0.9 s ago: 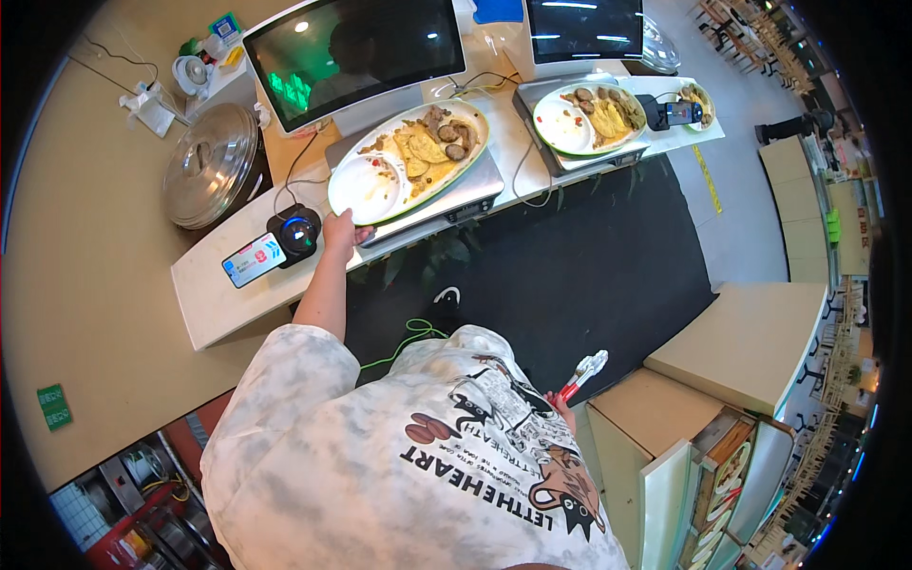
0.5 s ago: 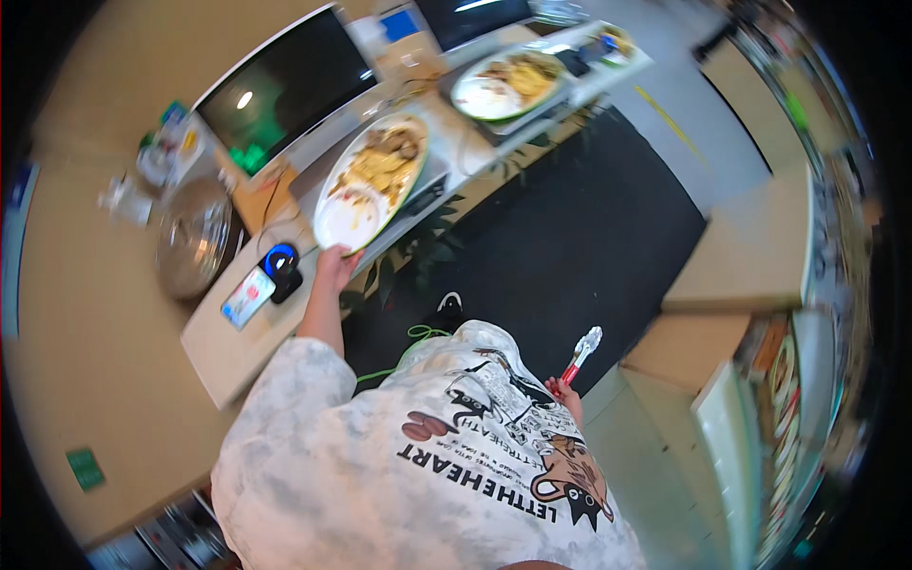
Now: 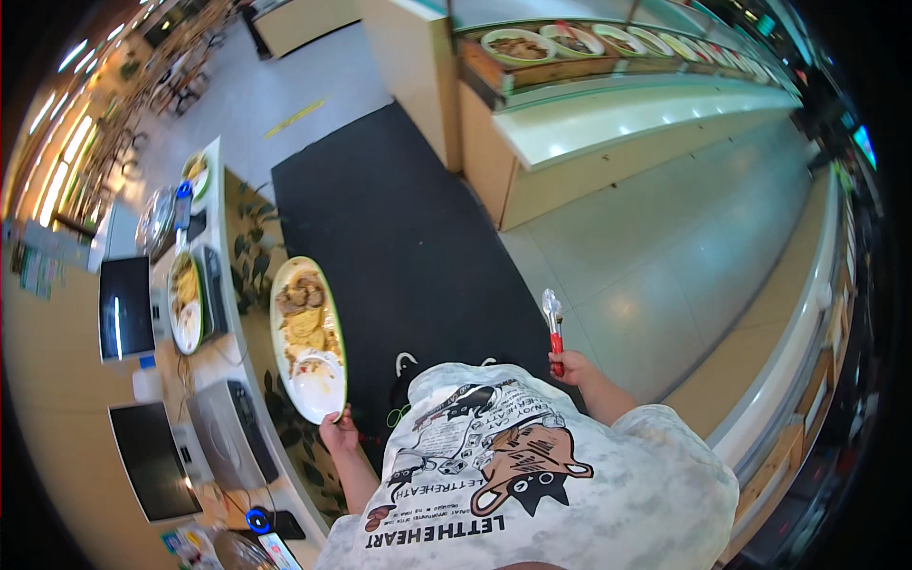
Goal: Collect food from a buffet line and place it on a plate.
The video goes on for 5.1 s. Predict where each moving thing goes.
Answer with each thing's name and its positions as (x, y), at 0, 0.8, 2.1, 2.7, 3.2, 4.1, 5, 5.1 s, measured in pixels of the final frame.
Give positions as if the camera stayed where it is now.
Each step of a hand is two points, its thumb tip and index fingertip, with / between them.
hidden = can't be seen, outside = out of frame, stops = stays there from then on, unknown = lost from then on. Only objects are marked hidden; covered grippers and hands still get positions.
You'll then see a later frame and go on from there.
oval white plate with food: (308, 339) (414, 218) (459, 259) (424, 271) (389, 264) (404, 267) stops
metal tongs with red handle: (554, 328) (653, 280) (562, 238) (484, 258) (411, 241) (379, 114) (438, 248) (438, 247)
left hand: (336, 414)/(335, 401) (441, 295)/(435, 288) (450, 328)/(452, 326) (393, 336)/(399, 336) (339, 326)/(348, 327) (341, 340)/(349, 341) (354, 324)/(362, 325) (353, 324)/(362, 325)
right hand: (549, 355)/(551, 358) (647, 314)/(647, 316) (587, 253)/(592, 256) (500, 272)/(510, 268) (422, 255)/(442, 255) (392, 126)/(413, 141) (457, 258)/(470, 245) (457, 258)/(471, 246)

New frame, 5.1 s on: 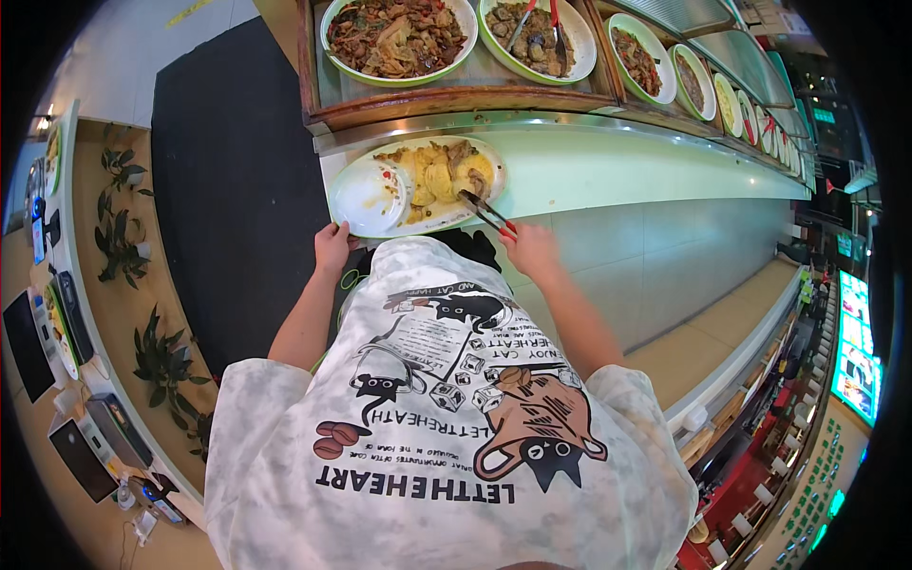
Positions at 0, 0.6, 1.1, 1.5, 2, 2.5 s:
metal tongs with red handle: (489, 212) (594, 69) (597, 104) (507, 204) (498, 180) (463, 83)
left hand: (345, 222)/(352, 227) (348, 224)/(353, 229) (348, 235)/(353, 244) (350, 220)/(356, 226) (334, 219)/(340, 226) (331, 245)/(337, 252)
right hand: (502, 237)/(517, 234) (592, 103)/(591, 127) (597, 142)/(594, 163) (520, 233)/(535, 236) (511, 210)/(520, 219) (470, 123)/(482, 137)

